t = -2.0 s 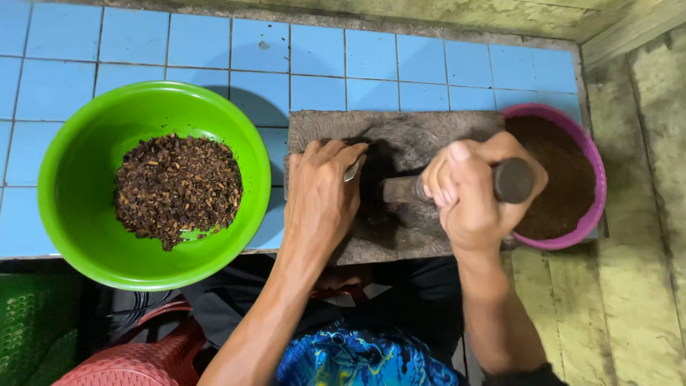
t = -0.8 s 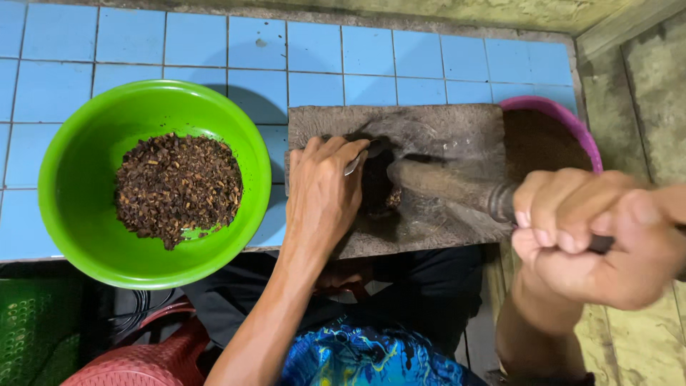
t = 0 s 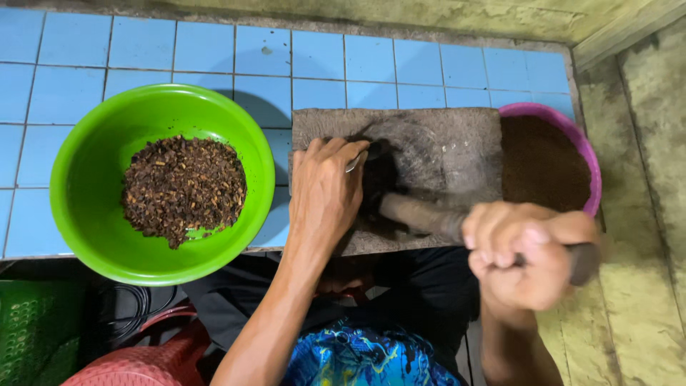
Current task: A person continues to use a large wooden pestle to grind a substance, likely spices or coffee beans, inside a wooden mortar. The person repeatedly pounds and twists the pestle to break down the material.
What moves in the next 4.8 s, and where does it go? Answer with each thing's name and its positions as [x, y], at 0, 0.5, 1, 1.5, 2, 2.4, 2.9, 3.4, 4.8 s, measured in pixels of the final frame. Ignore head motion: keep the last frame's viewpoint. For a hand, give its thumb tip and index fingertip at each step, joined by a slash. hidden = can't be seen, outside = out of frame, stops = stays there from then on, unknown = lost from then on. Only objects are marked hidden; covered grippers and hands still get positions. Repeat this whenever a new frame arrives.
long wooden pestle: [450, 223] [479, 198] [439, 211] [436, 197] [524, 264] [515, 274] stops
small metal spoon: [355, 163] [375, 174] [353, 166] [359, 173] [375, 183] [399, 173] [366, 193] [388, 185] [379, 177]
left hand: [362, 155]/[369, 145] [362, 171]/[366, 172] [362, 162]/[368, 148] [369, 170]/[372, 155] [392, 182]/[392, 176] [399, 173]/[399, 181] [361, 176]/[373, 185] [377, 165]/[395, 168] [380, 182]/[385, 186]
right hand: [528, 226]/[521, 248] [589, 203]/[552, 242] [506, 210]/[499, 236] [473, 185]/[477, 213] [631, 322]/[618, 333] [623, 349]/[599, 356] [631, 341]/[602, 344] [623, 339]/[602, 348] [625, 341]/[605, 352]

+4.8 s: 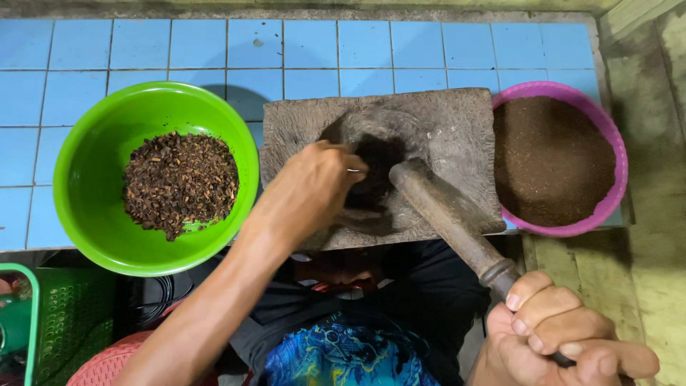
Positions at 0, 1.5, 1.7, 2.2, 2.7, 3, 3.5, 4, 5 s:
long wooden pestle: [491, 268] [374, 164] [357, 165] [424, 188] [407, 198] [408, 175] [468, 219] [508, 264] [504, 261]
small metal spoon: [354, 170] [327, 150] [328, 147] [328, 152] [328, 150] [325, 147] [358, 169] [382, 179] [371, 158]
left hand: [355, 175]/[361, 180] [331, 144]/[339, 129] [332, 147]/[341, 131] [332, 145]/[340, 133] [334, 146]/[341, 134] [333, 144]/[341, 134] [354, 168]/[359, 171] [376, 178]/[388, 174] [364, 152]/[363, 162]
right hand: [608, 351]/[587, 362] [458, 161]/[438, 165] [388, 125]/[404, 165] [528, 184]/[494, 233] [475, 192]/[469, 224] [462, 172]/[467, 194] [567, 259]/[559, 275] [552, 310]/[608, 355] [603, 333]/[603, 353]

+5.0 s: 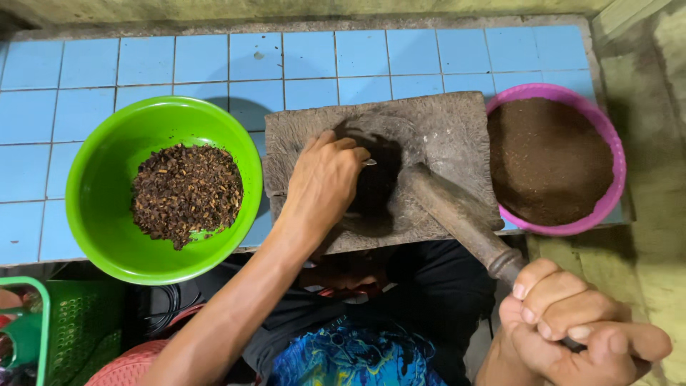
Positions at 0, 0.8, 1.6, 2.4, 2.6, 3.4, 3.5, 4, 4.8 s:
long wooden pestle: [501, 259] [376, 172] [378, 189] [492, 266] [495, 270] [371, 193] [380, 205] [374, 186] [505, 271]
small metal spoon: [369, 163] [337, 150] [344, 153] [369, 166] [368, 182] [319, 174] [314, 178] [314, 176] [381, 174]
left hand: [362, 158]/[361, 167] [332, 157]/[342, 132] [341, 151]/[347, 144] [358, 158]/[374, 153] [363, 180]/[372, 178] [328, 167]/[333, 154] [322, 166]/[330, 153] [322, 163]/[327, 148] [371, 179]/[372, 188]
right hand: [598, 326]/[598, 345] [408, 122]/[414, 161] [415, 167]/[418, 215] [570, 339]/[579, 349] [522, 310]/[603, 353] [406, 174]/[417, 211] [420, 188]/[422, 236] [411, 166]/[423, 203] [629, 371]/[591, 368]

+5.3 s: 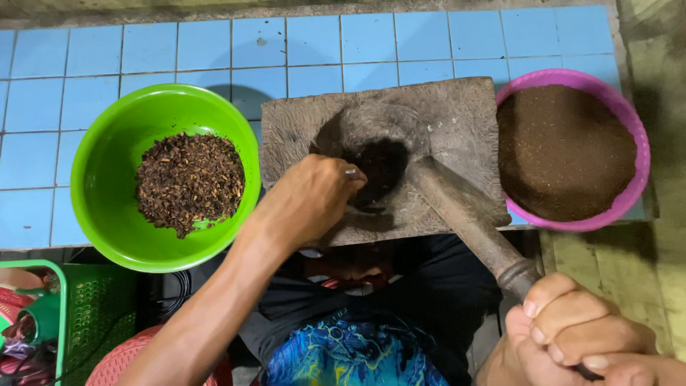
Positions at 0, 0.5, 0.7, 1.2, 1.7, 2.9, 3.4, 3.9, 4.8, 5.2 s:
long wooden pestle: [510, 269] [508, 270] [507, 266] [379, 185] [440, 215] [399, 197] [509, 271] [512, 273] [505, 275] [455, 220]
small metal spoon: [352, 174] [372, 163] [348, 166] [315, 158] [305, 158] [323, 164] [363, 177] [368, 180] [359, 160] [326, 152]
left hand: [357, 178]/[344, 197] [348, 153]/[369, 156] [333, 172]/[358, 147] [323, 153]/[337, 136] [316, 147]/[328, 135] [323, 161]/[337, 139] [370, 177]/[381, 168] [367, 179]/[372, 180] [359, 160]/[368, 152] [333, 149]/[342, 133]
right hand: [613, 367]/[588, 366] [622, 368]/[599, 373] [632, 360]/[565, 353] [426, 160]/[430, 200] [539, 234]/[524, 261] [462, 204]/[456, 234] [636, 374]/[584, 372] [644, 370]/[574, 364] [586, 348]/[584, 369] [555, 251]/[523, 283]

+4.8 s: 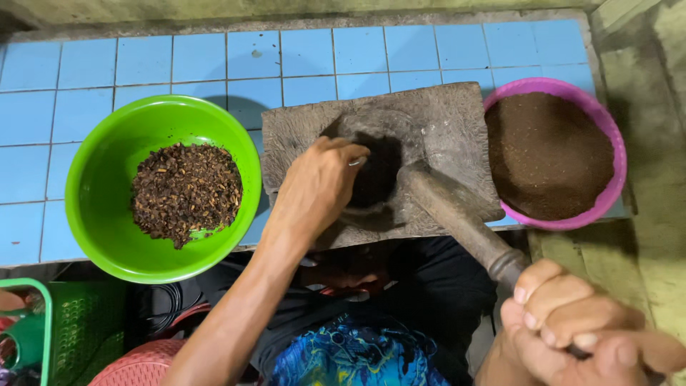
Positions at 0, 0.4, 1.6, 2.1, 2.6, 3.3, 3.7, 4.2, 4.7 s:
long wooden pestle: [503, 263] [458, 210] [398, 196] [397, 177] [424, 202] [434, 197] [484, 240] [495, 248] [492, 247]
small metal spoon: [357, 162] [326, 155] [321, 158] [324, 148] [334, 160] [364, 185] [368, 173] [362, 164] [380, 149]
left hand: [358, 162]/[366, 154] [333, 151]/[341, 136] [328, 151]/[334, 139] [329, 144]/[336, 133] [334, 162]/[346, 145] [349, 189]/[356, 195] [357, 171]/[362, 173] [374, 169]/[379, 165] [377, 152]/[365, 166]
right hand: [581, 325]/[580, 345] [551, 232]/[523, 265] [453, 198]/[451, 222] [450, 174]/[450, 201] [484, 212]/[480, 239] [485, 228]/[481, 258] [581, 304]/[553, 321] [593, 317]/[577, 325] [588, 313]/[578, 322]

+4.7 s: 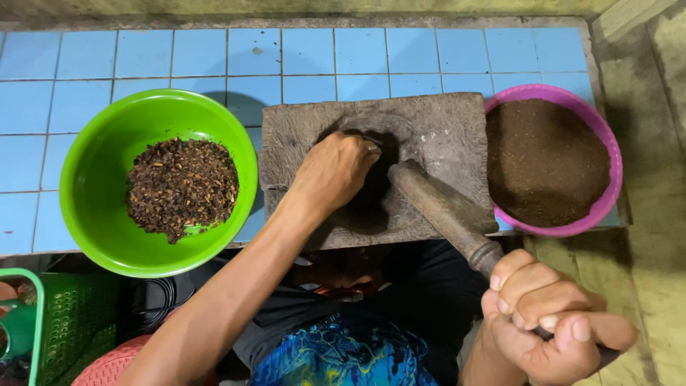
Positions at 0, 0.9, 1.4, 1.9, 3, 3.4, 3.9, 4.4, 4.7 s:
long wooden pestle: [481, 253] [453, 229] [370, 178] [433, 198] [373, 191] [390, 202] [395, 214] [409, 203] [428, 223]
small metal spoon: [374, 150] [335, 175] [308, 167] [303, 167] [312, 174] [317, 170] [368, 156] [364, 183] [366, 152]
left hand: [372, 153]/[359, 166] [332, 179]/[338, 162] [317, 159]/[324, 142] [311, 157]/[319, 139] [320, 161]/[324, 145] [325, 162]/[329, 145] [347, 155]/[357, 161] [345, 182]/[354, 191] [344, 152]/[350, 161]
right hand: [573, 323]/[564, 331] [538, 258]/[510, 285] [408, 154]/[412, 195] [468, 243]/[529, 234] [459, 219]/[431, 212] [475, 232]/[448, 230] [475, 248]/[447, 243] [501, 239]/[466, 235] [532, 271]/[489, 262]

